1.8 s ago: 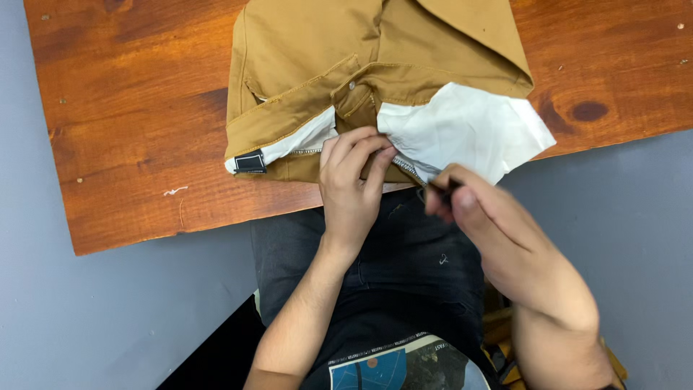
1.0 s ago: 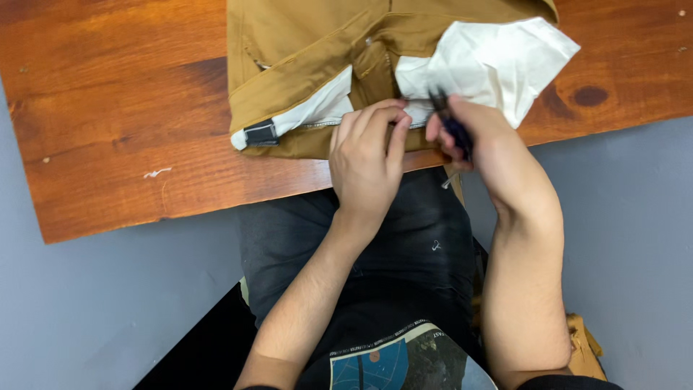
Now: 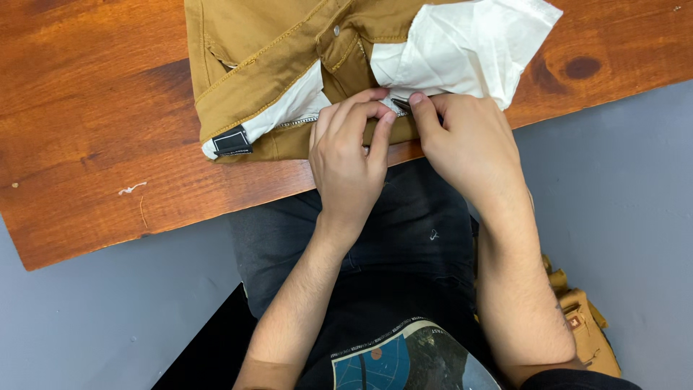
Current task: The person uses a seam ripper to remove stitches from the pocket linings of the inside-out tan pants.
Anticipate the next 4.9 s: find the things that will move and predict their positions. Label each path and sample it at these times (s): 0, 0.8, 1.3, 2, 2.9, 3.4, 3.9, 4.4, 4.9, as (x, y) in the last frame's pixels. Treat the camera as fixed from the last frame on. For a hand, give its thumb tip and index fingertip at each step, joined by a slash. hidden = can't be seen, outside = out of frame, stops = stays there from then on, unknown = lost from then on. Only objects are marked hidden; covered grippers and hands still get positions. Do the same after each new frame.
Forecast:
tan pants with white pocket linings: (352, 32) (353, 20) outside outside outside (368, 0) (366, 5) (370, 3) (367, 10)
blue-handled thread snips: (409, 106) (467, 89) (517, 96) (492, 164) (525, 148) (492, 142) (464, 137) (536, 112) (538, 115)
left hand: (389, 113)/(388, 115) (307, 187)/(306, 169) (412, 106)/(393, 80) (382, 125)/(396, 104) (414, 106)/(408, 103) (386, 119)/(375, 96) (377, 108)/(374, 112) (424, 145)/(425, 121) (444, 161)/(448, 130)
right hand: (415, 94)/(445, 148) (425, 78)/(427, 89) (484, 83)/(491, 86) (473, 150)/(463, 155) (485, 147)/(468, 152) (471, 136)/(471, 160) (439, 144)/(436, 139) (474, 122)/(529, 49) (506, 108)/(529, 126)

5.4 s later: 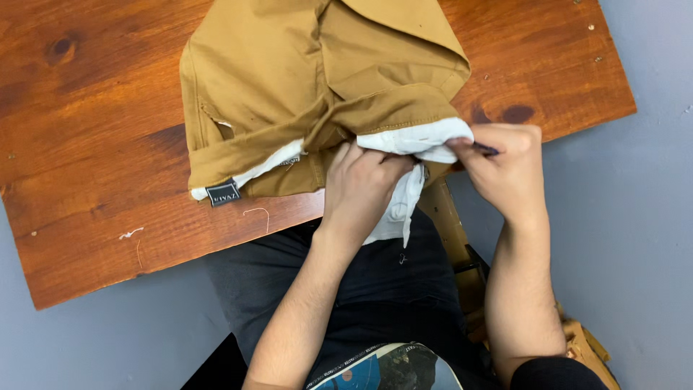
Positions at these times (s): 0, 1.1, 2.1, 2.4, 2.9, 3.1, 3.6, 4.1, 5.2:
tan pants with white pocket linings: (327, 85) (325, 90) (329, 103) (324, 103) (316, 83) (313, 92) (305, 102) (306, 108) (303, 114)
blue-handled thread snips: (483, 148) (491, 137) (503, 200) (469, 181) (440, 191) (438, 200) (427, 225) (417, 245) (391, 222)
left hand: (413, 164)/(411, 166) (381, 168)/(376, 165) (406, 199)/(396, 187) (358, 205)/(380, 186) (361, 137)/(362, 155) (395, 222)/(375, 192) (374, 205)/(377, 203) (360, 206)/(368, 199) (375, 212)/(375, 210)
right hand: (455, 135)/(475, 165) (451, 137)/(456, 166) (459, 187)/(461, 184) (435, 171)/(440, 190) (404, 188)/(407, 202) (402, 193)/(400, 208) (387, 215)/(395, 230) (414, 250)/(405, 247) (408, 222)/(397, 264)

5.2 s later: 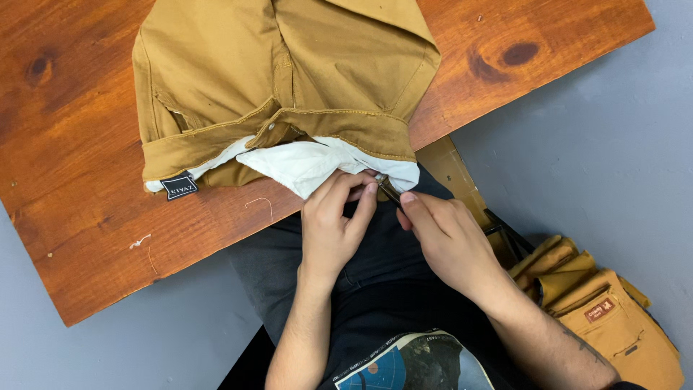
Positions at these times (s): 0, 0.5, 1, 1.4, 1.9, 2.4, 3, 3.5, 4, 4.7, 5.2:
tan pants with white pocket linings: (284, 92) (284, 92) (283, 95) (282, 95) (283, 96) (283, 96) (285, 98) (299, 68) (311, 64) (279, 68) (298, 56)
blue-handled thread snips: (393, 192) (388, 188) (384, 191) (385, 192) (381, 192) (381, 193) (439, 198) (451, 98) (495, 122) (478, 5) (478, 5)
left hand: (374, 185)/(375, 182) (371, 183)/(370, 182) (371, 188)/(368, 186) (373, 189)/(368, 189) (368, 190)/(364, 187) (372, 191)/(367, 190) (250, 228)/(257, 233) (348, 185)/(333, 145) (352, 178)/(327, 145) (298, 81)/(315, 77) (329, 146)/(307, 99)
right hand: (411, 189)/(405, 235) (401, 190)/(399, 229) (399, 191)/(397, 228) (398, 192)/(397, 228) (392, 200)/(395, 224) (393, 194)/(395, 228) (430, 194)/(421, 199) (412, 94)/(411, 113) (466, 101)/(468, 111) (331, 173)/(338, 62) (414, 20)/(430, 63)

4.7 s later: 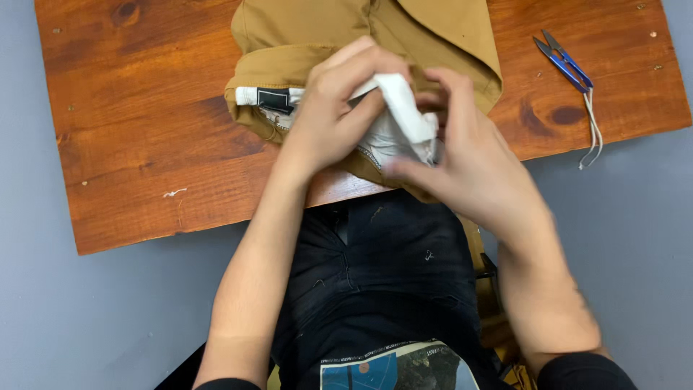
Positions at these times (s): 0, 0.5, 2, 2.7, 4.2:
tan pants with white pocket linings: (368, 67) (378, 62) (378, 55) (376, 53) (373, 60)
blue-handled thread snips: (564, 62) (564, 62) (577, 56) (599, 65) (370, 142)
left hand: (395, 83)/(408, 83) (384, 148)/(379, 101) (349, 135)/(354, 141) (358, 140)/(359, 135) (358, 142)/(354, 137)
right hand: (386, 171)/(423, 76) (492, 59)/(497, 100) (571, 84)/(596, 78) (602, 87)/(602, 80) (386, 146)/(391, 182)

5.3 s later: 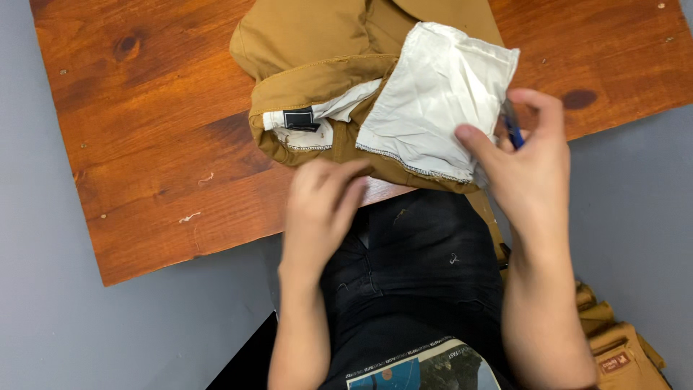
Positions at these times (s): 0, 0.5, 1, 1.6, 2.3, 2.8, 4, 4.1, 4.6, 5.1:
tan pants with white pocket linings: (368, 65) (382, 60) (382, 51) (380, 54) (399, 49) (385, 49) (385, 47) (384, 47) (382, 50) (382, 61)
blue-handled thread snips: (513, 128) (522, 97) (531, 54) (528, 55) (530, 61) (481, 199) (550, 86) (559, 77) (471, 98) (471, 135)
left hand: (362, 182)/(364, 162) (418, 186)/(411, 175) (410, 170)/(405, 135) (454, 157)/(456, 136) (436, 171)/(426, 176) (433, 172)/(432, 170) (395, 102)/(407, 98) (380, 138)/(396, 121) (360, 208)/(355, 221) (438, 201)/(446, 185)
right hand: (460, 130)/(509, 96) (491, 83)/(515, 124) (512, 53)/(491, 67) (508, 56)/(486, 63) (504, 61)/(493, 63) (495, 197)/(489, 234) (515, 70)/(503, 57) (531, 63)/(508, 54) (434, 135)/(457, 86) (447, 133)/(453, 141)

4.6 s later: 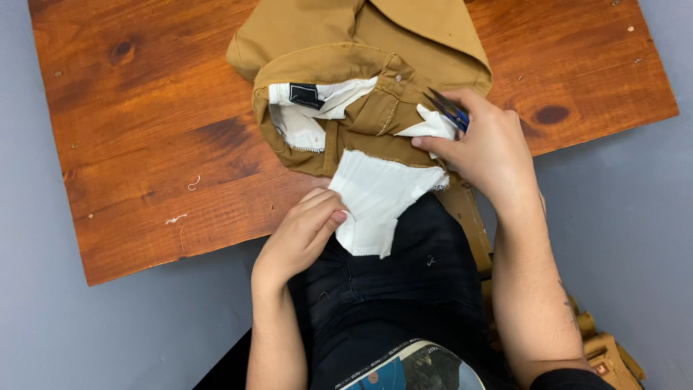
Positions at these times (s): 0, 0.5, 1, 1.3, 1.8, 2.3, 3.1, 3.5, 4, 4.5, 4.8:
tan pants with white pocket linings: (366, 63) (367, 73) (372, 72) (371, 68) (384, 68) (376, 75) (368, 77) stops
blue-handled thread snips: (450, 110) (452, 146) (457, 151) (457, 152) (495, 193) (448, 198) (424, 182) (424, 183) (456, 197) (467, 212) (461, 221)
left hand: (342, 212)/(338, 225) (419, 208)/(426, 192) (416, 176)/(421, 163) (409, 170)/(407, 165) (411, 176)/(403, 173) (396, 168)/(381, 170) (396, 185)/(392, 182) (394, 186)/(391, 185) (143, 211)/(99, 214) (394, 173)/(382, 167) (401, 165)/(382, 168)
right hand: (416, 144)/(438, 99) (430, 143)/(435, 150) (439, 149)/(433, 143) (441, 148)/(433, 142) (465, 180)/(453, 190) (437, 210)/(460, 212) (422, 195)/(452, 203) (423, 191)/(449, 200) (462, 206)/(472, 208) (485, 215)/(466, 229) (480, 226)/(460, 241)

